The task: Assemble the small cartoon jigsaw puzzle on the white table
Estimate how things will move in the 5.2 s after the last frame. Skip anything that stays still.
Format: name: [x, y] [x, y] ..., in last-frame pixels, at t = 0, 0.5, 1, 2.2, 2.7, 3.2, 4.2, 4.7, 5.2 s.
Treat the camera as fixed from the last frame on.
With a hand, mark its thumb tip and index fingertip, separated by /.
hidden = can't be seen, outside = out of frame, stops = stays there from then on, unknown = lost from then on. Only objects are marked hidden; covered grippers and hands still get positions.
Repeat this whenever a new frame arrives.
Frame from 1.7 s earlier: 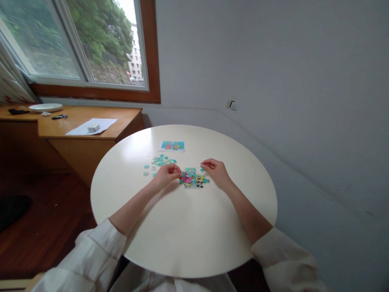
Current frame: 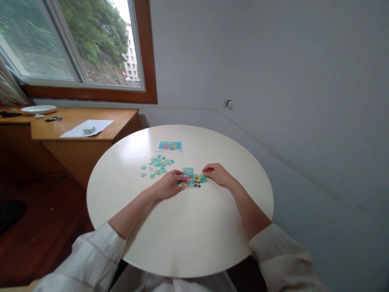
left hand: [183, 188]/[188, 181] [183, 188]/[188, 181] [183, 188]/[188, 181] [147, 157]/[149, 158] [150, 165]/[152, 167] [138, 162]/[142, 163] [146, 169]/[147, 167] [146, 170]/[148, 168] [151, 171]/[151, 168]

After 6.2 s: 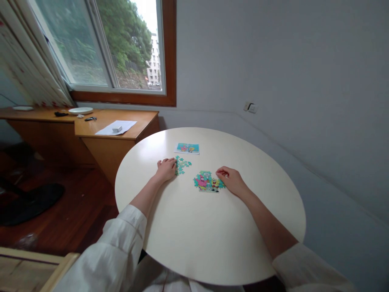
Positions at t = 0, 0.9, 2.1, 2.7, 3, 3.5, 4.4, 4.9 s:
small turquoise jigsaw piece: hidden hidden [174, 164] [183, 163] [198, 172] [214, 168] [217, 175] [216, 176]
left hand: [175, 164]/[178, 162] [170, 167]/[177, 167] [173, 166]/[176, 163] [186, 164]/[182, 161] [202, 175]/[197, 171] [198, 171]/[195, 170] [205, 187]/[209, 181] [204, 194]/[208, 184]
right hand: [217, 174]/[217, 175] [217, 174]/[216, 175] [217, 174]/[216, 176] [213, 173]/[212, 174] [199, 180]/[197, 174] [214, 169]/[212, 166] [216, 173]/[217, 173] [216, 175]/[216, 174]

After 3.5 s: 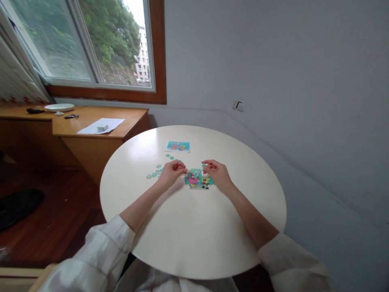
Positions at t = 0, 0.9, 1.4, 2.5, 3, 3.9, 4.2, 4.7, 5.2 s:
small turquoise jigsaw piece: [204, 166] [207, 172] [206, 174] [208, 174] [206, 174] hidden hidden hidden hidden
left hand: [188, 170]/[185, 169] [195, 185]/[198, 179] [194, 193]/[198, 182] [194, 188]/[198, 182] [190, 180]/[192, 180] [161, 168]/[166, 168] [171, 167]/[173, 165] [174, 168]/[177, 168] [174, 170]/[178, 172]
right hand: [204, 167]/[201, 164] [206, 171]/[207, 171] [206, 173]/[206, 172] [208, 170]/[207, 171] [207, 172]/[205, 173] stops

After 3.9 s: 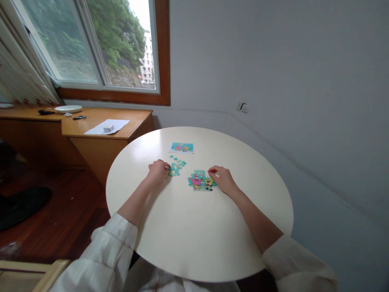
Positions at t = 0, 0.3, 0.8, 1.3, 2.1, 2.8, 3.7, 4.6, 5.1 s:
small turquoise jigsaw piece: hidden hidden hidden [180, 168] [184, 165] [193, 172] [194, 173] [195, 174] [190, 180]
left hand: [165, 168]/[170, 168] [174, 168]/[177, 166] [178, 169]/[181, 168] [177, 170]/[181, 173] [185, 166]/[183, 166] [195, 174]/[192, 173] [195, 175]/[193, 173] [197, 178]/[193, 178] [196, 182]/[187, 182]
right hand: [210, 173]/[208, 174] [210, 173]/[208, 174] [210, 174]/[207, 174] [209, 174]/[207, 175] [206, 173]/[205, 174] [196, 178]/[193, 174] [198, 177]/[194, 175] [198, 176]/[196, 174] [199, 176]/[197, 174]

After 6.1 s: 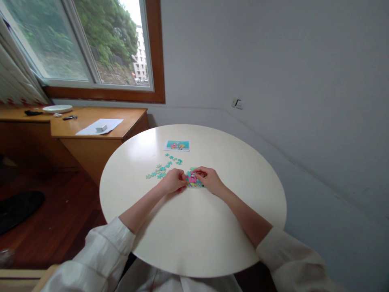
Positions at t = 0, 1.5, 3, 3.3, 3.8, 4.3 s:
small turquoise jigsaw piece: [186, 179] [184, 174] [157, 159] [156, 161] [160, 167] hidden
left hand: [187, 183]/[184, 184] [184, 178]/[181, 181] [156, 158]/[158, 159] [153, 160]/[157, 160] [160, 168]/[162, 166] [159, 168]/[162, 166]

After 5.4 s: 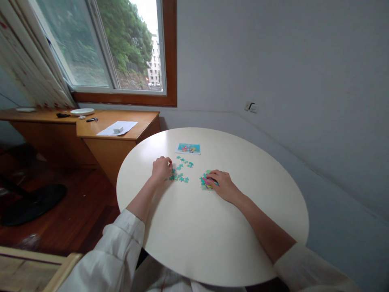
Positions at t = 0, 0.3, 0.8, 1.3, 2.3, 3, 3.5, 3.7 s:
left hand: [171, 164]/[172, 164] [187, 168]/[187, 164] [181, 168]/[184, 169] [183, 169]/[183, 169] [194, 172]/[192, 175] [192, 174]/[190, 173] stops

